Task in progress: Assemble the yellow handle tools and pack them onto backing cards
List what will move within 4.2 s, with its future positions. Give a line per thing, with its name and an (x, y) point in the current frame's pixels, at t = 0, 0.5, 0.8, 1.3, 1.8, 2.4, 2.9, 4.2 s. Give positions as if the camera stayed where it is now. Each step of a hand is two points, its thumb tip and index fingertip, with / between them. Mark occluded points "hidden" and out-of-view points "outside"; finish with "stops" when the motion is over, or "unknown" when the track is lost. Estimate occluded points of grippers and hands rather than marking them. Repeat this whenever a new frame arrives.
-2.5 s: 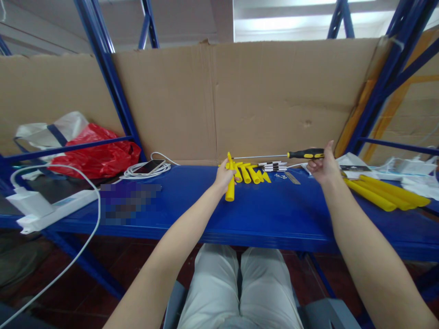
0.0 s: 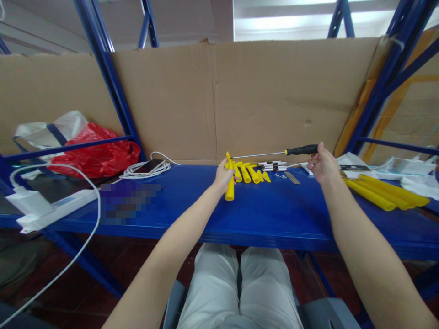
black and yellow screwdriver: (285, 152) (289, 153) (289, 160) (280, 165) (275, 175) (269, 185) stops
yellow T-shaped scraper handle: (230, 178) (232, 180) (230, 178) (230, 178) (230, 178) (231, 178) (235, 180) (237, 188)
left hand: (235, 170)/(228, 157) (237, 172)/(231, 158) (234, 170)/(227, 157) (235, 170)/(227, 157) (236, 170)/(229, 157) (237, 171)/(230, 157) (239, 176)/(234, 162) (241, 182)/(236, 168)
right hand: (319, 143)/(318, 151) (324, 143)/(320, 151) (321, 145)/(324, 156) (305, 145)/(312, 155) unknown

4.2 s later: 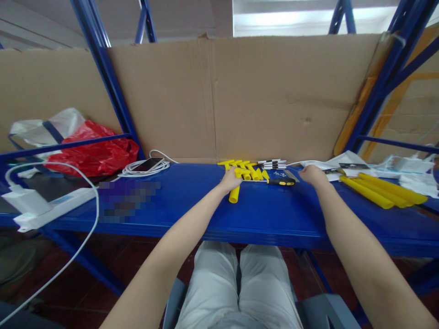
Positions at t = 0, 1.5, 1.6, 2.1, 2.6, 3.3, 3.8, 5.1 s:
yellow T-shaped scraper handle: (236, 186) (237, 188) (237, 188) (237, 187) (236, 186) (236, 174) (224, 164) (256, 180)
black and white backing card: (276, 163) (268, 164) (268, 164) (267, 151) (278, 146) (270, 149) (257, 161) (246, 162)
left hand: (241, 180)/(236, 166) (239, 177)/(235, 162) (239, 177)/(235, 163) (239, 176)/(236, 162) (235, 174)/(235, 167) (237, 166)/(238, 167) (216, 158)/(218, 159) (241, 164)/(243, 165)
right hand: (301, 173)/(299, 176) (269, 163)/(277, 162) (270, 163)/(277, 161) (274, 150)/(280, 150) (285, 151)/(291, 151) (278, 156)/(280, 156) (263, 162)/(268, 162) (254, 163)/(260, 165)

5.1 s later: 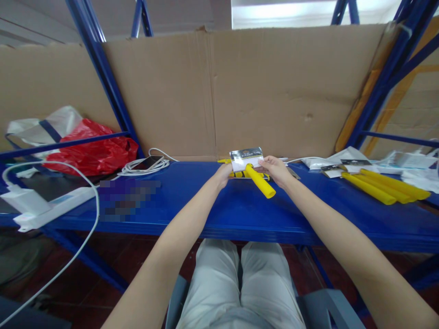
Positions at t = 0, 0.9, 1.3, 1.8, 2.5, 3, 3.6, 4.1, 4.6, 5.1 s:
yellow T-shaped scraper handle: (257, 177) (263, 182) (263, 181) (256, 183) (246, 183) (249, 182) (263, 183) (266, 182) (315, 181) (360, 181)
black and white backing card: (247, 159) (253, 158) (256, 157) (252, 160) (252, 161) (251, 159) (250, 160) (254, 158) (300, 157) (342, 157)
left hand: (242, 162)/(243, 162) (235, 156)/(237, 161) (243, 163)/(244, 164) (244, 161)/(245, 160) (245, 162)/(247, 160) (243, 165)/(246, 158) (244, 170)/(247, 159) (244, 171)/(244, 152) (241, 171)/(245, 155) (243, 173)/(248, 159)
right hand: (255, 160)/(261, 162) (264, 159)/(270, 160) (264, 159)/(271, 161) (260, 163)/(266, 158) (257, 164)/(264, 163) (255, 165)/(263, 153) (253, 177)/(249, 169) (258, 176)/(249, 168) unknown

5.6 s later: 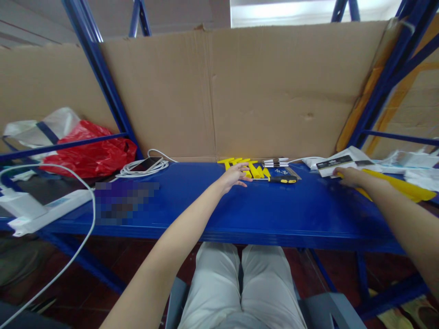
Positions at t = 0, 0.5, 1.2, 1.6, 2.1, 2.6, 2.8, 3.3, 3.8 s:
yellow T-shaped scraper handle: (228, 167) (228, 167) (228, 167) (228, 167) (227, 167) (246, 152) (261, 161) (261, 166) (250, 167)
left hand: (245, 175)/(251, 161) (249, 173)/(251, 164) (232, 170)/(236, 164) (235, 176)/(234, 172) (225, 172)/(227, 170) (231, 157)/(233, 154) (244, 165)/(247, 161) (248, 181)/(255, 165) (246, 177)/(253, 164)
right hand: (341, 179)/(333, 176) (338, 172)/(345, 170) (329, 163)/(334, 162) (294, 151)/(293, 149) (287, 165)/(285, 162) (280, 154)/(277, 157) (282, 152)/(277, 156) (277, 162)/(275, 157) (261, 166)/(256, 161)

